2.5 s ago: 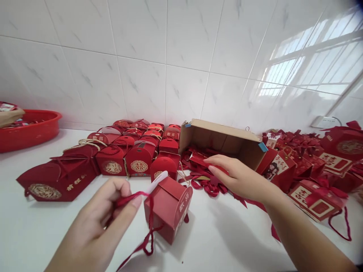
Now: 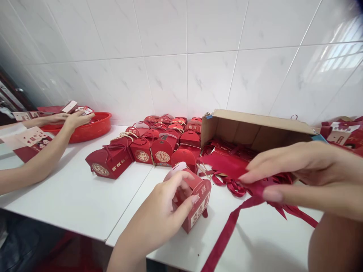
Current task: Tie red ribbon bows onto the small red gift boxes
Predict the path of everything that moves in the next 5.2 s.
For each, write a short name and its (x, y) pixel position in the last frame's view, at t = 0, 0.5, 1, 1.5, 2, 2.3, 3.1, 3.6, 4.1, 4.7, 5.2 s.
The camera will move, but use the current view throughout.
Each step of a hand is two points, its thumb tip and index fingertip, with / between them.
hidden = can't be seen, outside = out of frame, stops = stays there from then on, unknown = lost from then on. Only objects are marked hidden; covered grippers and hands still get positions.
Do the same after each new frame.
small red gift box with cord handle: (193, 198) (192, 200) (191, 200) (190, 201) (186, 200) (186, 199) (188, 203) (187, 205) (188, 205) (194, 206) (194, 205)
red satin ribbon: hidden (234, 214) (228, 214) (219, 207) (207, 196) (209, 185) (198, 184) (198, 184) (201, 187) (207, 192) (194, 180)
left hand: (195, 195)/(199, 188) (194, 190)/(202, 182) (197, 192)/(205, 183) (196, 192)/(202, 191) (186, 196)/(184, 165) (179, 170)/(171, 153) (182, 178)/(180, 166) (183, 178)/(180, 166) (185, 179)/(185, 167) (177, 165)/(180, 171) (163, 159)/(163, 165)

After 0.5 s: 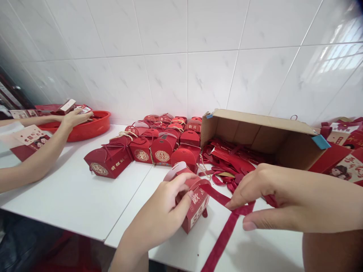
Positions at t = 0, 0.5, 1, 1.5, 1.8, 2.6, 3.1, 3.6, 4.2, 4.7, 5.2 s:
small red gift box with cord handle: (192, 199) (192, 200) (191, 201) (187, 200) (188, 199) (189, 203) (188, 205) (188, 205) (194, 206) (195, 206) (190, 202)
red satin ribbon: (235, 214) (228, 214) (220, 208) (207, 196) (211, 185) (198, 183) (198, 184) (201, 187) (208, 192) (194, 180) (188, 180)
left hand: (195, 190)/(203, 182) (197, 192)/(205, 183) (196, 192)/(202, 191) (186, 196)/(184, 165) (180, 170)/(171, 153) (183, 178)/(180, 166) (183, 178)/(180, 166) (185, 178)/(185, 167) (177, 164)/(181, 171) (163, 159)/(163, 164) (96, 163)/(96, 165)
right hand: (247, 230)/(231, 213) (236, 238)/(226, 230) (228, 229)/(214, 223) (199, 179)/(193, 170) (251, 155)/(247, 159) (192, 175)/(195, 180) (193, 174)/(195, 180) (189, 177)/(193, 182) (188, 176)/(189, 182) (190, 170)/(191, 174) (209, 208)/(224, 200)

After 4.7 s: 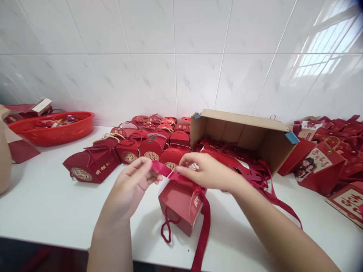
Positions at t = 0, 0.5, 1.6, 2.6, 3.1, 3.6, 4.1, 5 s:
small red gift box with cord handle: (181, 203) (178, 201) (178, 202) (178, 202) (178, 202) (178, 202) (178, 202) (195, 200)
red satin ribbon: (183, 179) (177, 180) (180, 182) (180, 184) (184, 180) (189, 178) (190, 179) (193, 180)
left hand: (151, 160)/(151, 166) (76, 168)/(77, 170) (164, 174)/(155, 192) (157, 176)/(144, 195) (159, 171)/(144, 189) (149, 166)/(137, 185) (167, 144)/(146, 153) (183, 126)/(181, 143)
right hand: (178, 170)/(180, 174) (197, 206)/(211, 197) unknown

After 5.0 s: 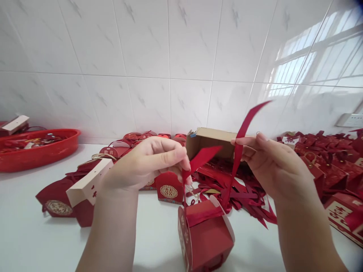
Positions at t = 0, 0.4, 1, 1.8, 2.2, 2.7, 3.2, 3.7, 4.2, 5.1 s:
small red gift box with cord handle: (205, 236) (209, 228) (201, 213) stops
red satin ribbon: (204, 215) (208, 203) (203, 190) (205, 190) (205, 191) stops
left hand: (192, 159)/(190, 175) (195, 159)/(201, 155) (199, 148)/(201, 145) (196, 142)/(195, 144) (190, 138)/(183, 137) (189, 138)/(191, 137) (189, 135)/(189, 127) (187, 133)/(188, 128) (185, 134)/(188, 125) (188, 136)/(190, 126)
right hand: (259, 137)/(245, 141) (264, 133)/(250, 135) (251, 133)/(241, 138) (252, 132)/(238, 135) (245, 137)/(236, 135) (241, 141)/(232, 133) (236, 145)/(228, 133) (234, 146)/(228, 135) stops

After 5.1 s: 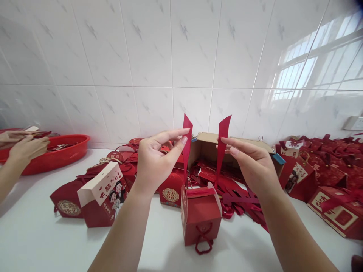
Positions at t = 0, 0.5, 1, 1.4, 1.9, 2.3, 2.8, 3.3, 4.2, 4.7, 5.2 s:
red satin ribbon: (201, 193) (200, 192) (208, 145) (207, 153) (203, 156) (199, 162) (199, 161) (200, 161) (202, 164) (199, 188) (196, 190)
left hand: (187, 140)/(189, 131) (187, 140)/(187, 129) (197, 144)/(187, 125) (203, 152)/(188, 122) (206, 158)/(196, 137) (197, 157)/(197, 143) (202, 148)/(197, 144) (203, 148)/(199, 144) (183, 154)/(185, 128) (153, 197)/(161, 173) (155, 218)/(170, 196)
right hand: (230, 150)/(224, 140) (230, 148)/(223, 140) (221, 150)/(218, 139) (209, 163)/(204, 152) (213, 158)/(208, 156) (217, 167)/(202, 173) (216, 164)/(203, 167) (214, 164)/(203, 166) (225, 163)/(218, 166) (241, 189)/(238, 191) (242, 200)/(240, 202)

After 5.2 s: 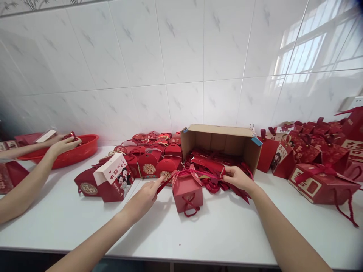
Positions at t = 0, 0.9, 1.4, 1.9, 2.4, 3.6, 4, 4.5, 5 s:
small red gift box with cord handle: (188, 193) (187, 192) (189, 192) (187, 190) (186, 191) (186, 193) (180, 204) (178, 208) (180, 209)
red satin ribbon: (185, 172) (185, 175) (186, 175) (186, 178) (185, 180) (186, 184) (180, 194) (186, 178) (187, 183)
left hand: (153, 193)/(164, 177) (145, 196)/(154, 182) (177, 176)/(174, 169) (180, 183)/(176, 178) (182, 184)/(181, 183) (181, 187)/(171, 183) (173, 199)/(169, 185) (186, 182)/(189, 180) (179, 177)/(182, 178)
right hand: (224, 178)/(223, 180) (231, 173)/(234, 176) (210, 170)/(206, 166) (197, 178)/(198, 178) (196, 185)/(198, 189) (201, 179)/(205, 183) (195, 188)/(203, 194) (196, 173)/(200, 177) (193, 172)/(193, 179)

